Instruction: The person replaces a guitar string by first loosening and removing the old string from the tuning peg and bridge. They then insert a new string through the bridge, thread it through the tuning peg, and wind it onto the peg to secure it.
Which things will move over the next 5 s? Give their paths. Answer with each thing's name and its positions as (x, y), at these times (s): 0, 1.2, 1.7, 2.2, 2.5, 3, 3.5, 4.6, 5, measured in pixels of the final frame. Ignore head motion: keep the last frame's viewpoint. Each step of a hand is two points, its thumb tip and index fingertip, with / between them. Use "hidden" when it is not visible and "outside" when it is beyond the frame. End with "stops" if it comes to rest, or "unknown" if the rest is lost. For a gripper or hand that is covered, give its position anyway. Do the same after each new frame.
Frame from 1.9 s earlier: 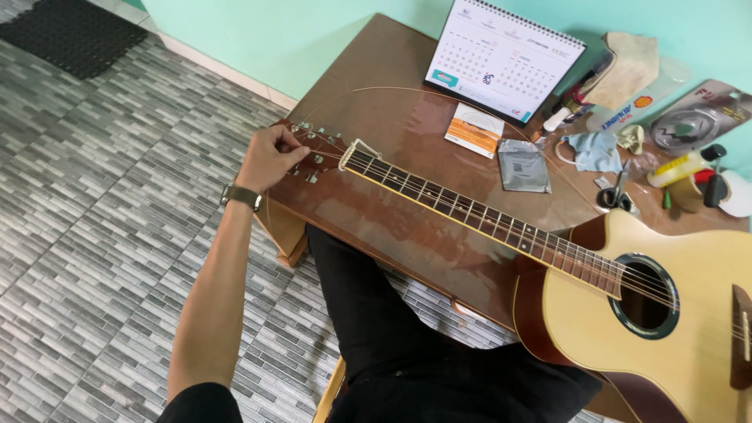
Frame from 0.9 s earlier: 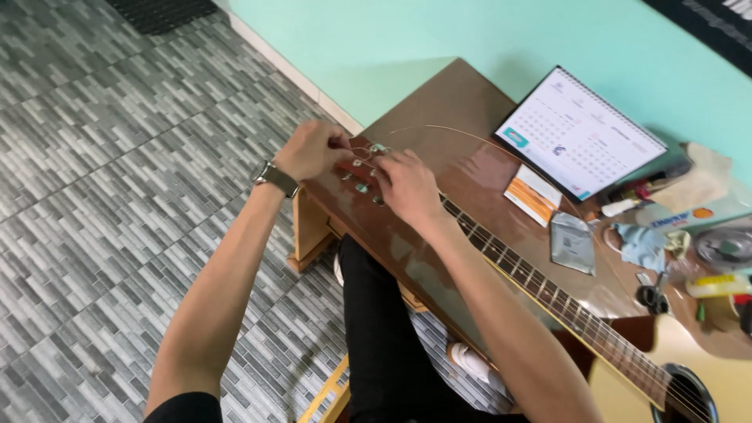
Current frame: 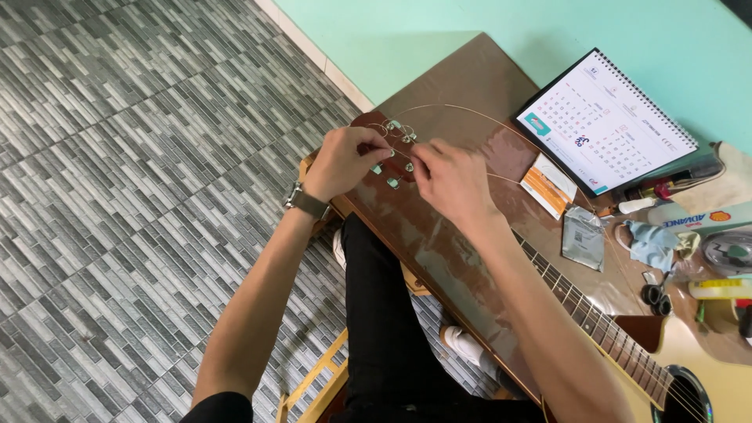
thin new guitar string: (403, 154) (397, 168) (397, 170) (398, 168) (399, 155) stops
left hand: (388, 151)/(391, 147) (384, 156)/(388, 148) (385, 158)/(389, 148) (383, 155)/(389, 140) (383, 148)/(388, 141) (380, 147)/(388, 137) (376, 164)/(391, 148) (387, 154)/(384, 149) (388, 148)/(381, 147)
right hand: (416, 159)/(415, 157) (408, 185)/(406, 185) (407, 187)/(407, 186) (407, 181)/(407, 182) (405, 173)/(408, 172) (411, 171)/(412, 169) (416, 166)/(408, 159) (418, 177)/(411, 169) (417, 173)/(412, 166)

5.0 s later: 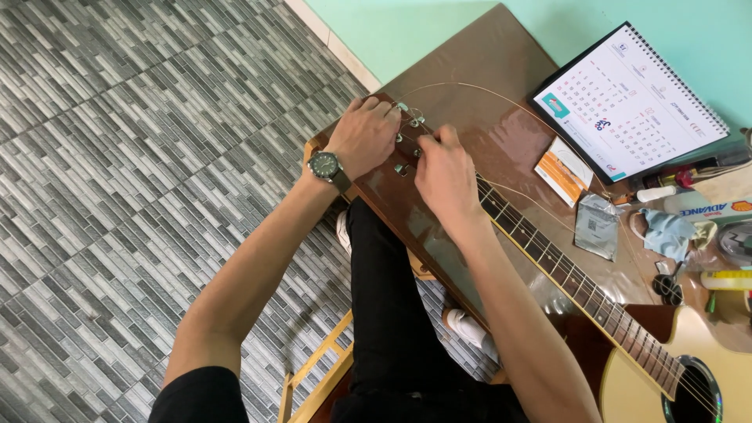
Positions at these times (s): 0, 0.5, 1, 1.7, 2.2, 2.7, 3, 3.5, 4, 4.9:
thin new guitar string: (410, 140) (391, 141) (401, 151) (380, 148) (376, 144) (385, 149) (391, 154) (391, 154) (413, 173) (406, 184)
left hand: (395, 130)/(388, 128) (354, 125)/(356, 125) (342, 115)/(346, 112) (306, 106)/(305, 108) (275, 112)/(211, 107) (369, 139)/(374, 143) (373, 140)/(378, 139) (370, 147)/(373, 143) (373, 154)/(372, 147) (376, 151)/(372, 146)
right hand: (426, 157)/(421, 150) (417, 169)/(414, 155) (419, 183)/(421, 181) (401, 177)/(397, 171) (390, 156)/(388, 154) (389, 158)/(393, 156) (399, 167)/(399, 166) (398, 163)/(398, 162) (449, 194)/(444, 188) (422, 209)/(420, 204)

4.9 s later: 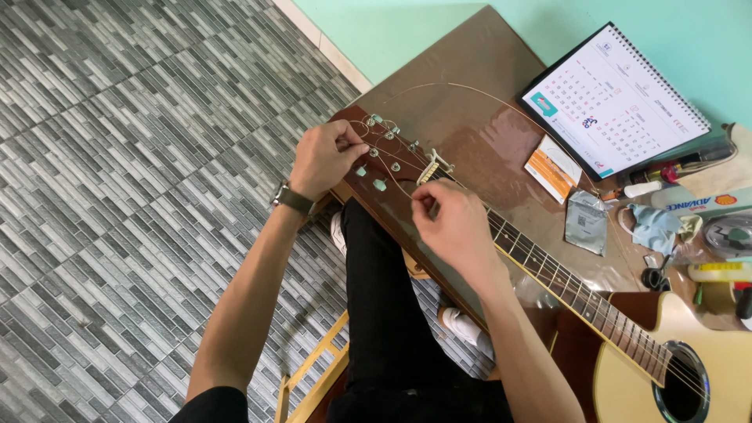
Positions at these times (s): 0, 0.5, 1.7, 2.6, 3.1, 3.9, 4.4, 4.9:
thin new guitar string: (396, 182) (390, 158) (393, 154) (398, 147) (395, 152) stops
chrome tuning peg: (361, 172) (361, 172) (366, 158) (371, 157) (369, 160) (370, 157) (369, 158) (362, 164)
left hand: (366, 150)/(363, 146) (353, 145)/(349, 141) (374, 169)/(365, 153) (367, 160)/(364, 149) (369, 165)/(362, 151) (372, 163)/(361, 153) (370, 155)/(361, 159) (355, 133)/(350, 127)
right hand: (412, 206)/(411, 202) (400, 177)/(401, 176) (403, 176)/(406, 170) (416, 169)/(418, 159) (412, 170)/(411, 164) (414, 169)/(412, 163) (415, 169)/(412, 164) (420, 175)/(415, 167)

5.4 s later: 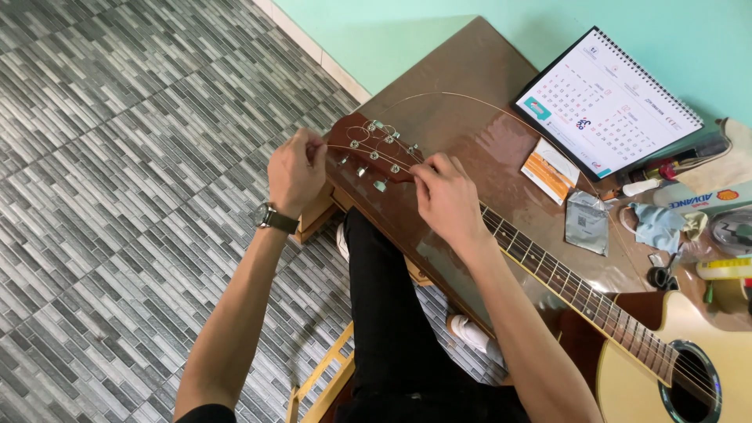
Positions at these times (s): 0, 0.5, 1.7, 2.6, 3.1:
thin new guitar string: (391, 163) (398, 175) (387, 162) (355, 190) (352, 173)
left hand: (325, 150)/(320, 146) (320, 148)/(316, 147) (313, 176)/(315, 182) (369, 205)/(371, 204) (336, 162)/(333, 144)
right hand: (420, 178)/(413, 176) (435, 201)/(437, 199) (428, 199)/(439, 185) (403, 196)/(405, 186) (393, 176)/(389, 165)

